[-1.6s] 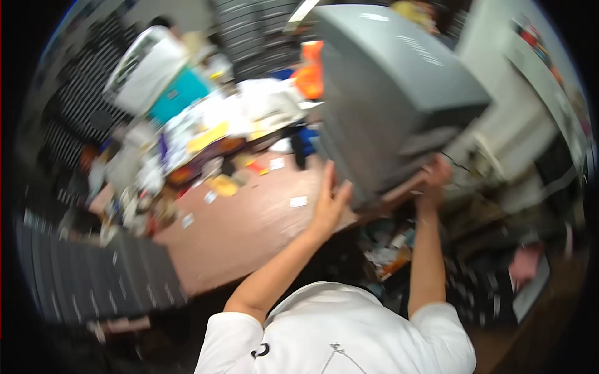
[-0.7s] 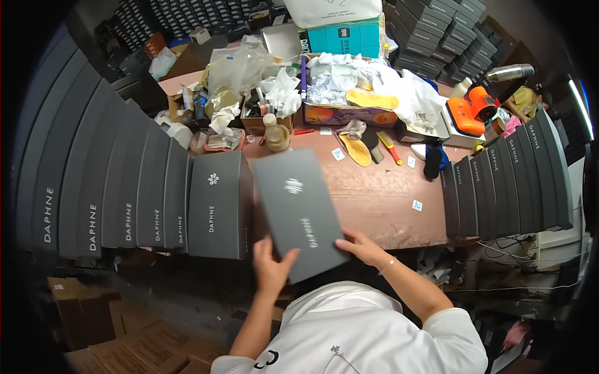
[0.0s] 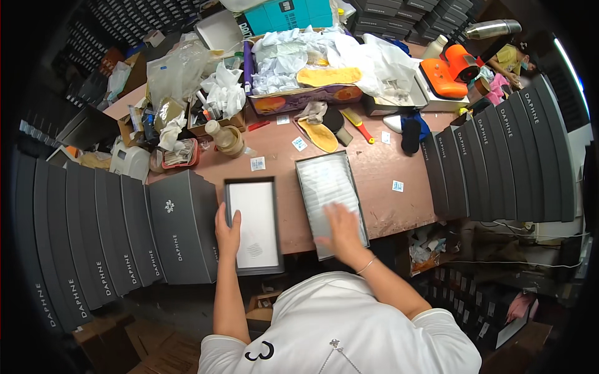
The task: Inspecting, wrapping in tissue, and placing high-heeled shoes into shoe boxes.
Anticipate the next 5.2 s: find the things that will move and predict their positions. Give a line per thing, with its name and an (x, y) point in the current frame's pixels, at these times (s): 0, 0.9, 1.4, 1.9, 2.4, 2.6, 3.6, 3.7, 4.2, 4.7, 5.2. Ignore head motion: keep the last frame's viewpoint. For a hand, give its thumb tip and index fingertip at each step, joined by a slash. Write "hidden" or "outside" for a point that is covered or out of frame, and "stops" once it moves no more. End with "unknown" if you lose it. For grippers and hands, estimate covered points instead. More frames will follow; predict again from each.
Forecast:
black high-heeled shoe: hidden (320, 206) (293, 239) (291, 229) (314, 203) (301, 211) (316, 239) (313, 242) (304, 250) (296, 245) (294, 246)
white tissue shoe bag: hidden (320, 207) (291, 239) (275, 240) (247, 204) stops
striped white wrapping paper: (330, 196) (283, 200) (291, 199) stops
white toe insert: hidden hidden hidden hidden hidden hidden hidden hidden hidden (294, 237) (344, 204)
clear plastic toe support: hidden hidden hidden hidden (335, 211) (327, 213) hidden hidden hidden (334, 207) (318, 195)
left hand: (238, 212)/(228, 201) (306, 235)/(286, 214) (271, 230)/(280, 222) (240, 216)/(260, 213) (265, 223)/(267, 209) (259, 209)/(296, 224) (294, 217)/(323, 215) (290, 221)/(319, 218) (278, 237)/(305, 228) (269, 234)/(300, 232) (269, 236)/(297, 231)
right hand: (322, 236)/(327, 211) (331, 233)/(331, 224) (308, 217)/(307, 202) (328, 235)/(321, 210) (355, 219)/(347, 228) (347, 219)/(346, 225) (319, 226)/(314, 212) (314, 229)/(309, 214) (298, 250)/(299, 215) (327, 229)/(331, 205) (324, 234)/(324, 228)

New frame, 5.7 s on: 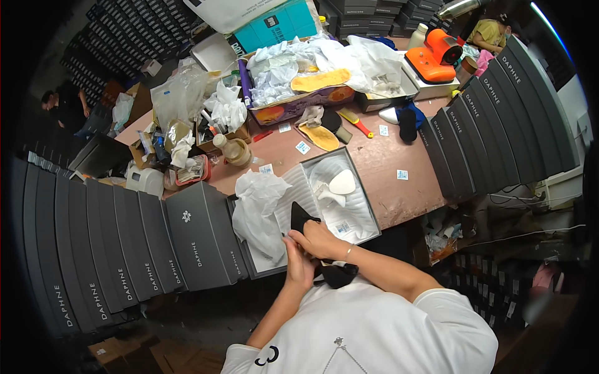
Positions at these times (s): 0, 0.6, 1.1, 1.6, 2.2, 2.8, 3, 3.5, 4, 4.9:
black high-heeled shoe: (316, 248) (320, 247) (332, 237) (323, 237) (315, 237) (303, 242) (311, 239) (315, 241) (347, 191) (376, 160)
white toe insert: (343, 182) (343, 182) (341, 181) (326, 194) (300, 217) (287, 219) hidden hidden hidden hidden
clear plastic toe support: (324, 192) (324, 192) (324, 192) (324, 192) (324, 192) (326, 196) (304, 225) (306, 222) (334, 195) (373, 156)
left hand: (281, 231)/(304, 226) (292, 204)/(310, 209) (306, 225)/(332, 222) (310, 228)/(319, 222) (293, 227)/(316, 224) (284, 231)/(309, 232) (287, 229)/(310, 224) (295, 231)/(324, 233) (318, 199)/(318, 192) (340, 229)/(335, 223)
right hand: (288, 241)/(298, 243) (296, 239)/(310, 239) (357, 185)/(345, 176) (316, 234)/(320, 226) (320, 228)/(315, 215) (334, 209)/(332, 201) (314, 235)/(313, 221) (304, 227)/(299, 201) (388, 205)/(366, 199) (362, 205)/(367, 177)

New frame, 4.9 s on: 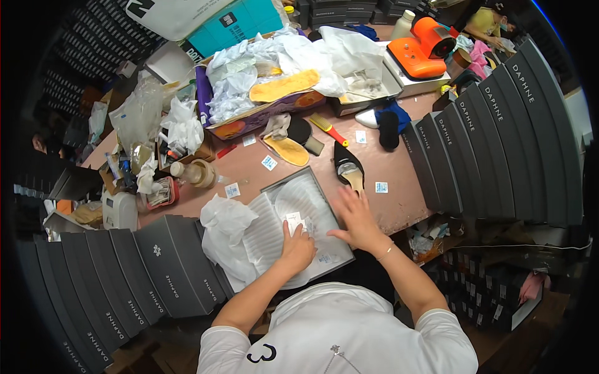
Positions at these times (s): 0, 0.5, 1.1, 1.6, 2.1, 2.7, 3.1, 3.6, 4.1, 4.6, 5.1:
black high-heeled shoe: hidden hidden hidden (307, 227) (297, 237) (249, 263) (248, 261) (255, 264) (242, 243) (257, 259) (306, 241)
white tissue shoe bag: hidden (278, 214) (278, 214) (306, 228) (298, 242) (252, 270) (251, 267) (253, 266) (240, 246) (241, 254) (224, 225)
striped white wrapping paper: (271, 234) (290, 233) (248, 270) (233, 288) stops
left hand: (314, 250)/(308, 244) (316, 257)/(312, 251) (367, 258)/(369, 247) (294, 237)/(291, 226) (277, 230)/(298, 223) (246, 254)/(250, 242) (252, 261)/(241, 248) (247, 255)/(255, 247) (239, 244)/(247, 235) (192, 224)/(200, 225) (248, 256)/(240, 258)
right hand: (334, 230)/(338, 200) (346, 219)/(346, 211) (314, 255)/(303, 240) (313, 212)/(300, 184) (299, 215)/(305, 211) (270, 274)/(276, 262) (271, 279)/(277, 270) (258, 253)/(257, 246) (283, 282)/(261, 258) (308, 284)/(277, 254) (344, 253)/(306, 245)

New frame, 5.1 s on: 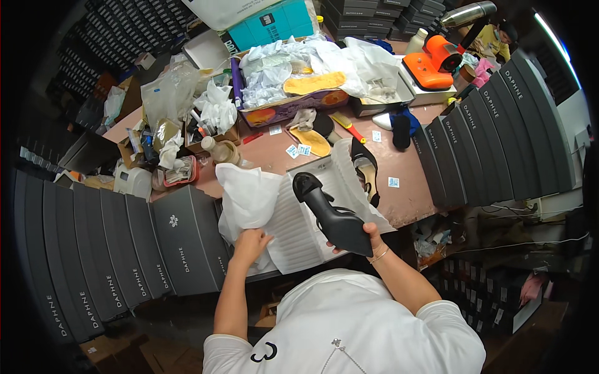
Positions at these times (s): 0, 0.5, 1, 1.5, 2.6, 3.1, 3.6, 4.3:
black high-heeled shoe: (332, 215) (290, 264) (291, 230) (298, 245) (292, 230) (297, 236) (297, 246) (307, 252)
striped white wrapping paper: (298, 223) (298, 223) (298, 207) (299, 201) stops
clear plastic toe support: hidden hidden (291, 215) hidden (324, 212) (319, 197) stops
left hand: (269, 232)/(259, 235) (287, 246)/(314, 246) (264, 227)/(298, 224) (274, 238)/(305, 235) (270, 227)/(299, 227) (271, 234)/(301, 232) (272, 242)/(294, 232) (280, 214)/(298, 215)
right hand: (368, 225)/(330, 220) (340, 266)/(313, 256) (317, 222)/(312, 215) (297, 238)/(287, 215) (317, 225)/(316, 202) (312, 228)/(313, 224) (272, 239)/(277, 233) (282, 251)/(295, 241)

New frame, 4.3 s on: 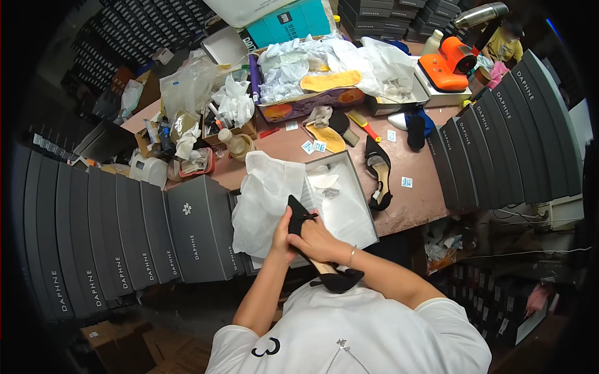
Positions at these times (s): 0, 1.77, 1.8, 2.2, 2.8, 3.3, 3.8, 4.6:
black high-heeled shoe: (315, 247) (274, 262) (273, 263) (281, 253) (301, 242) (300, 237) (312, 236) (330, 187)
white toe insert: hidden (267, 254) (266, 255) (271, 245) (296, 227) (294, 223) hidden hidden
clear plastic toe support: (330, 194) (330, 194) (330, 194) (330, 194) (328, 195) (327, 194) (308, 221) hidden
left hand: (290, 208)/(308, 209) (271, 258)/(279, 255) (268, 259)/(278, 256) (257, 252)/(283, 246) (284, 238)/(303, 239) (283, 232)/(303, 231) (296, 231)/(311, 230) (334, 199)/(327, 184)
right hand: (290, 245)/(304, 235) (244, 207)/(249, 200) (242, 206)/(249, 199) (294, 249)/(266, 232) (331, 197)/(328, 184) (332, 199)/(331, 187) (309, 224)/(311, 203) (386, 184)/(373, 177)

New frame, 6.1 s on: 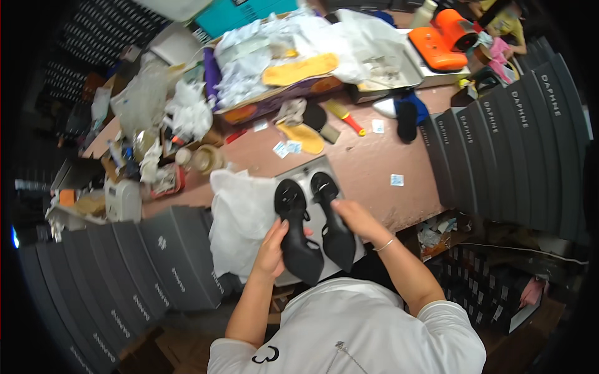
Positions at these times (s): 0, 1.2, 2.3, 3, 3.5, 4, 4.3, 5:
black high-heeled shoe: (333, 221) (307, 248) (307, 248) (307, 248) (307, 248) (323, 254) (317, 273) (395, 171)
black high-heeled shoe: (297, 232) (296, 253) (273, 275) (273, 256) (258, 249) (260, 255) (284, 269) (299, 250)
black oval sponge: (406, 122) (291, 211) (294, 250) (335, 233) (351, 185) (357, 198) stops
left hand: (282, 223)/(295, 216) (304, 254)/(303, 245) (274, 269)/(276, 261) (234, 242)/(259, 230) (227, 243)/(249, 233) (239, 248)/(265, 234) (260, 253)/(288, 244) (290, 240)/(310, 231)
right hand: (331, 207)/(328, 214) (318, 221)/(294, 216) (314, 259)/(293, 248) (343, 248)/(335, 228) (349, 195)/(349, 173) (345, 259)/(342, 232) (353, 279)/(334, 247) (398, 188)/(403, 169)

